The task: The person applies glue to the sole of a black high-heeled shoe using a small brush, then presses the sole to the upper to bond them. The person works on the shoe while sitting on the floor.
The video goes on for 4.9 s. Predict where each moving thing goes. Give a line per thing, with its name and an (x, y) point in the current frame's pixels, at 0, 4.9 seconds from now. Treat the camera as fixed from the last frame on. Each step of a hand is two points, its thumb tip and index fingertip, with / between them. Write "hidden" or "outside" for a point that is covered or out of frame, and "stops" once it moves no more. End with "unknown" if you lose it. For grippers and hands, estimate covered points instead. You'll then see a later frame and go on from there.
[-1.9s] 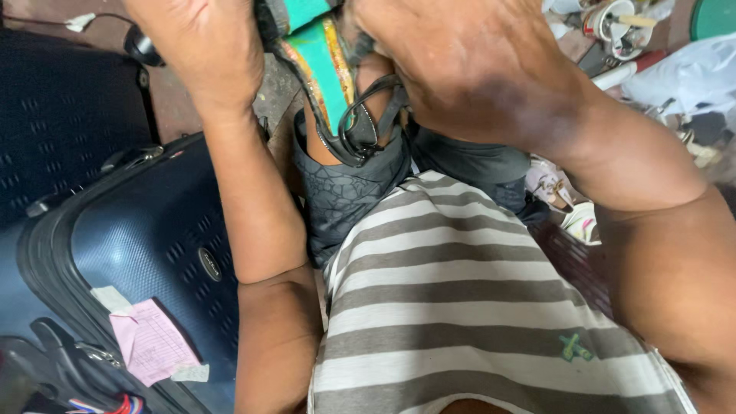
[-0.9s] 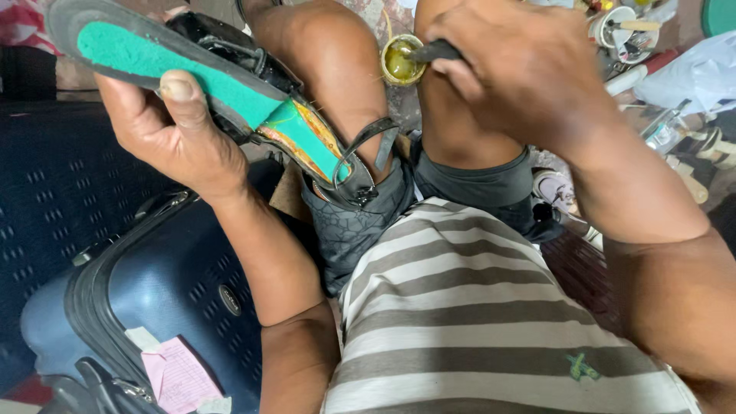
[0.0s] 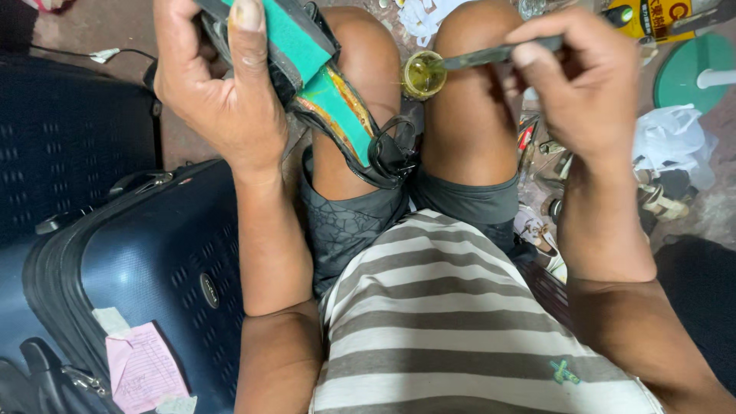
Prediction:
thin black glue brush: (506, 53) (366, 120)
right hand: (522, 49)/(520, 48) (394, 150)/(365, 132)

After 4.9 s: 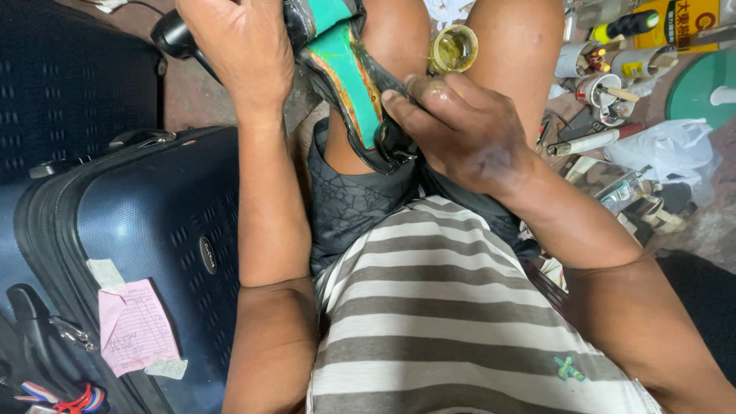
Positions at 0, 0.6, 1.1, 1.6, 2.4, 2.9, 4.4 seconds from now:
black high-heeled shoe with green sole: hidden (330, 31) (330, 34) (327, 34) (329, 41) (315, 52) (340, 12)
thin black glue brush: (389, 83) (378, 86) (377, 75) (381, 75) (370, 75) (432, 66) (453, 101)
right hand: (413, 118)/(387, 94) (385, 122)/(365, 95) (388, 115)/(365, 87) (392, 107)/(377, 85) (388, 108)/(372, 86) (458, 77)/(461, 45) (447, 116)/(470, 97)

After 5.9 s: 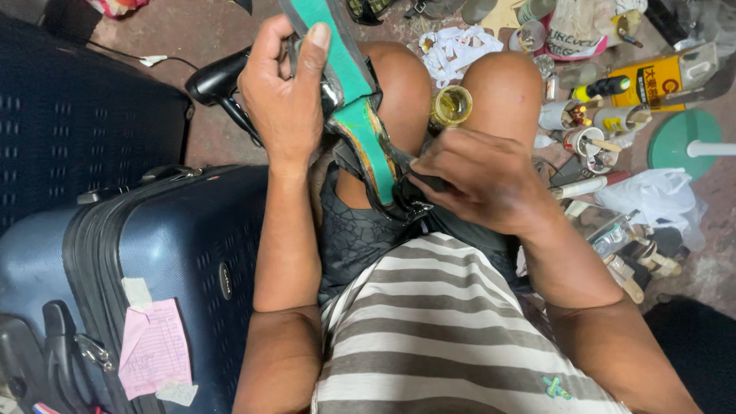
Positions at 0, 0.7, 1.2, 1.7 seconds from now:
black high-heeled shoe with green sole: (351, 103) (321, 112) (312, 121) (232, 109)
thin black glue brush: (423, 175) (489, 117) (591, 97) (521, 145)
left hand: (318, 33)/(312, 29) (251, 40)/(273, 16) (248, 47)/(267, 34) (175, 62)/(170, 16)
right hand: (421, 183)/(425, 164) (519, 129)/(469, 118) (632, 77)/(583, 103) (481, 163)/(487, 162)

